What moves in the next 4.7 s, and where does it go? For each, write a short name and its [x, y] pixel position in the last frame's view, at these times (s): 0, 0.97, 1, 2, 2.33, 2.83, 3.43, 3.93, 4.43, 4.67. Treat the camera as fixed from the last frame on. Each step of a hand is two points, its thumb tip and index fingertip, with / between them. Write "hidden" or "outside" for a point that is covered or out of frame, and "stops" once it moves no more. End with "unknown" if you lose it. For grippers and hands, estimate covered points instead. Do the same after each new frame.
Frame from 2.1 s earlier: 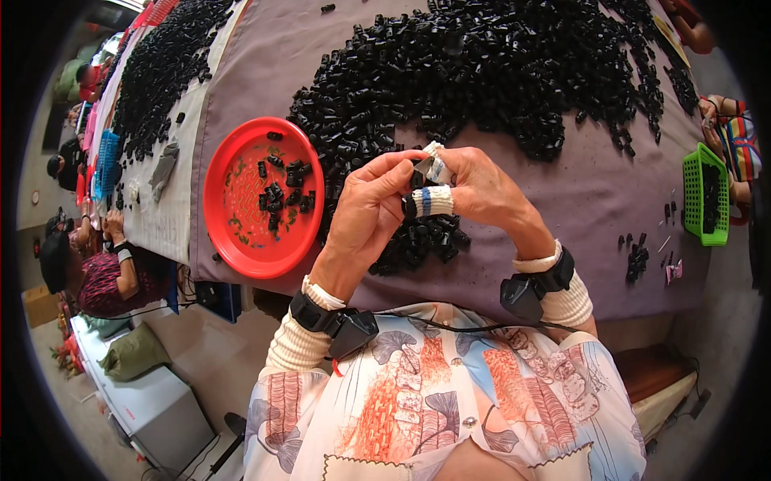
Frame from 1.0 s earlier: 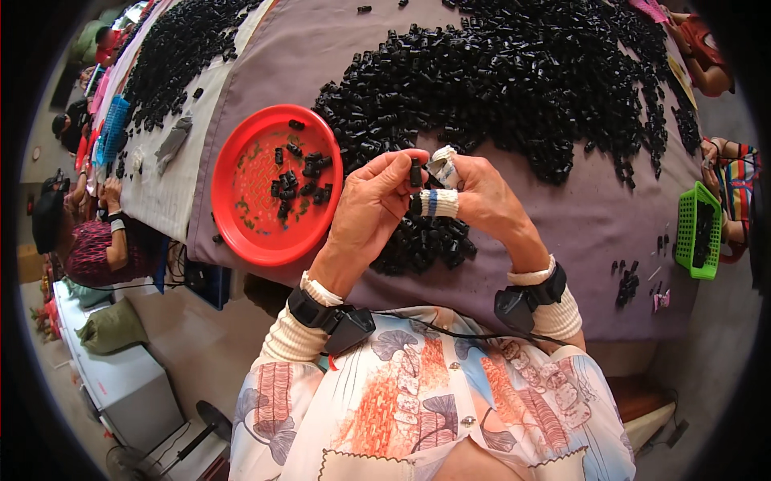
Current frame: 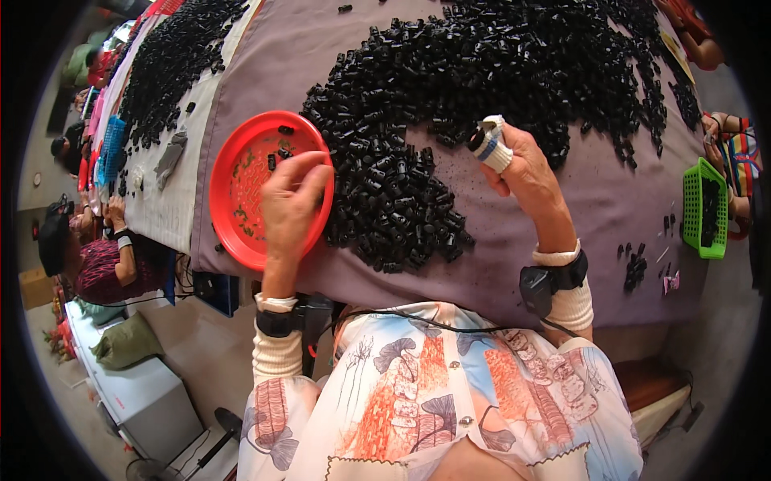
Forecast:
small metal trimming blade: [485, 127] [490, 140] [490, 140] [518, 142] [508, 139] [438, 147] [422, 146] [429, 140] [436, 144] [438, 144]
left hand: [328, 169]/[323, 154] [444, 243]/[459, 219] [444, 232]/[456, 211] [464, 194]/[469, 182] [416, 162]/[417, 150] [390, 145]/[412, 135] [381, 150]/[405, 133] [396, 154]/[411, 135] [397, 148]/[417, 138] [397, 148]/[420, 139]
right hand: [482, 152]/[476, 155] [482, 159]/[485, 165] [482, 160]/[486, 166] [517, 157]/[517, 162] [505, 160]/[505, 160] [425, 184]/[433, 166] [410, 181]/[421, 168] [415, 179]/[424, 160] stops

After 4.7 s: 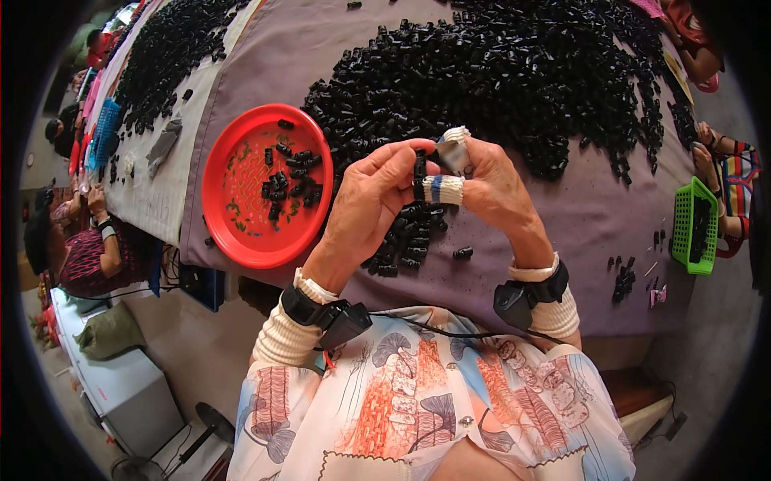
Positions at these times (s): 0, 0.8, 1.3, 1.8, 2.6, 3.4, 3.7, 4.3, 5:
small metal trimming blade: [445, 150] [441, 147] [434, 155] [431, 160] [440, 160] [439, 170] [439, 165] [440, 173] [485, 144]
small black plastic part: [419, 164] [416, 164] [418, 164] [422, 169] [426, 170] [433, 171] [431, 174] hidden hidden
left hand: [405, 151]/[427, 144] [396, 153]/[418, 141] [403, 156]/[423, 139] [408, 155]/[426, 142] [412, 157]/[431, 147] [424, 161]/[438, 151] [419, 162]/[434, 152] unknown
right hand: [425, 185]/[435, 164] [424, 183]/[434, 161] [418, 194]/[432, 178] [418, 198]/[440, 182] [421, 197]/[443, 186] [424, 200]/[445, 195] [424, 201]/[445, 193] [424, 203]/[447, 199] [482, 162]/[485, 174]

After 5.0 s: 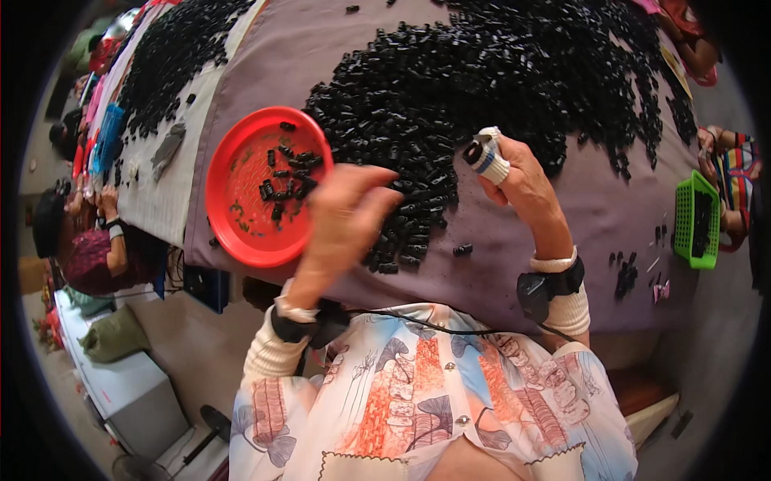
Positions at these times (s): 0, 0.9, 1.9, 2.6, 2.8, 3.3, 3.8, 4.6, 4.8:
small metal trimming blade: [481, 141] [457, 136] [455, 144] [453, 144] [453, 146] [460, 139] [444, 145] [440, 155] [442, 158]
small black plastic part: [463, 250] [440, 159] [436, 147] [440, 151] [442, 149] [439, 149] [433, 152] [436, 158] [440, 161]
left hand: [381, 195]/[380, 176] [432, 160]/[433, 152] [423, 147]/[435, 127] [419, 151]/[433, 129] [431, 149]/[438, 129] [421, 147]/[435, 128] [415, 148]/[431, 131] [420, 150]/[436, 138] [425, 152]/[438, 141]
right hand: [478, 159]/[482, 170] [451, 163]/[449, 150] [439, 176]/[445, 160] [437, 179]/[446, 166] [438, 181]/[445, 164] [440, 173]/[452, 158] [432, 179]/[447, 166] [426, 186]/[447, 179] [428, 189]/[451, 182]

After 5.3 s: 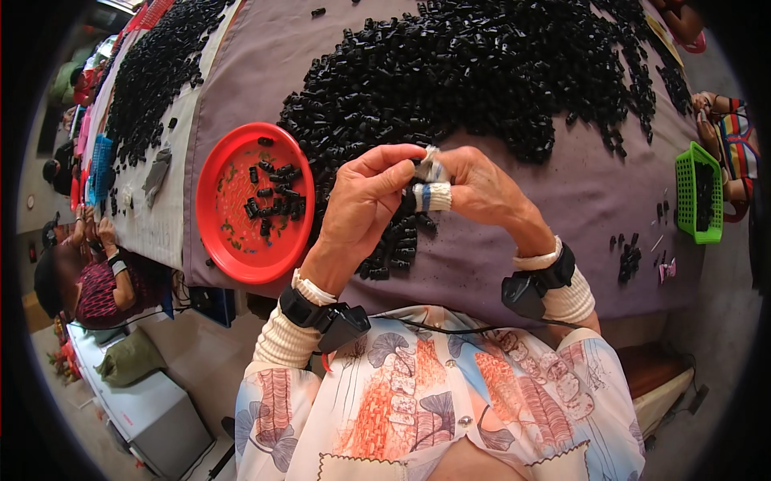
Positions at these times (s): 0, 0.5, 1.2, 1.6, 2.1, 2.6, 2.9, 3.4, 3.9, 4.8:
small black plastic part: [417, 170] [415, 170] [417, 172] [412, 171] [407, 168] [395, 170] [387, 172] [398, 172] [402, 177] [410, 177]
right hand: [415, 200]/[442, 193] [415, 197]/[437, 187] [415, 203]/[440, 195] [415, 204]/[440, 192] [413, 202]/[439, 193] [404, 196]/[414, 182] [401, 195]/[412, 183] [397, 199]/[415, 184] [403, 202]/[423, 186] [407, 203]/[428, 193]

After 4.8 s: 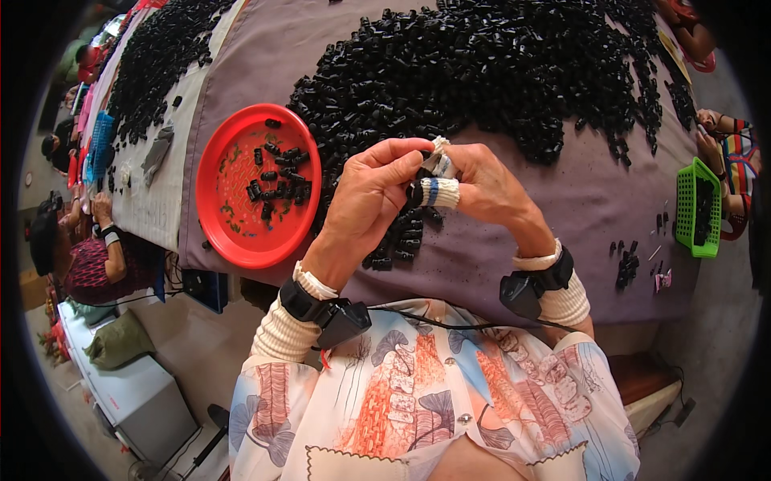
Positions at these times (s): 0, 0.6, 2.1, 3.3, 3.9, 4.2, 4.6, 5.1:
small metal trimming blade: [431, 161] [429, 157] [439, 152] [487, 137] [431, 140] [416, 141] [416, 144] [418, 150]
small black plastic part: hidden hidden hidden hidden [390, 146] [399, 151] [407, 157] [410, 161]
left hand: [411, 151]/[427, 142] [408, 152]/[425, 145] [425, 163]/[431, 146] [431, 217]/[440, 209] [369, 136]/[392, 119] [377, 140]/[401, 124] [391, 144]/[409, 128] [396, 148]/[411, 134]
right hand: [418, 193]/[438, 185] [417, 195]/[438, 183] [421, 190]/[435, 176] [471, 158]/[480, 163] [416, 179]/[426, 162] [402, 185]/[416, 165] [405, 189]/[427, 168] [406, 187]/[422, 174]

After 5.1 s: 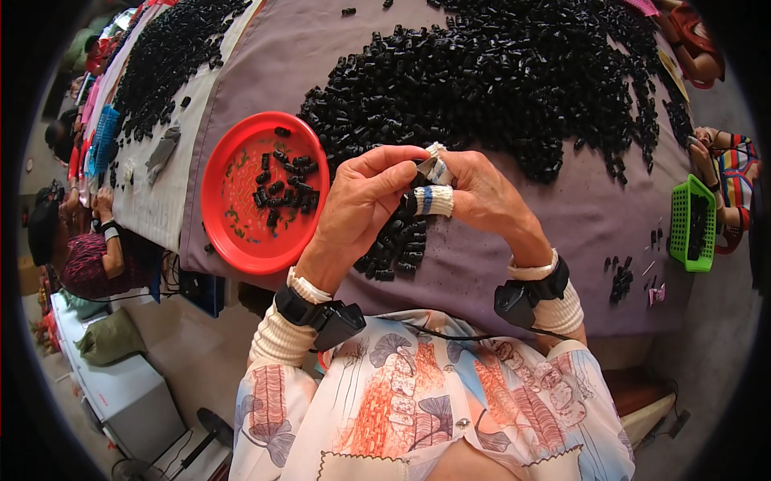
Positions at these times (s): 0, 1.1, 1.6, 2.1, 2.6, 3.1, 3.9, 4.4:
left hand: [407, 163]/[422, 150] [408, 165]/[429, 157] [412, 169]/[428, 161] [416, 171]/[431, 160] [416, 171]/[431, 162] [420, 173]/[431, 160] [413, 173]/[427, 163] [414, 170]/[430, 162]
right hand: [414, 201]/[428, 189] [416, 212]/[444, 198] [418, 214]/[448, 200] [420, 210]/[447, 198] [422, 213]/[447, 203] [424, 204]/[438, 196] [425, 209]/[444, 200] [427, 207]/[446, 202]

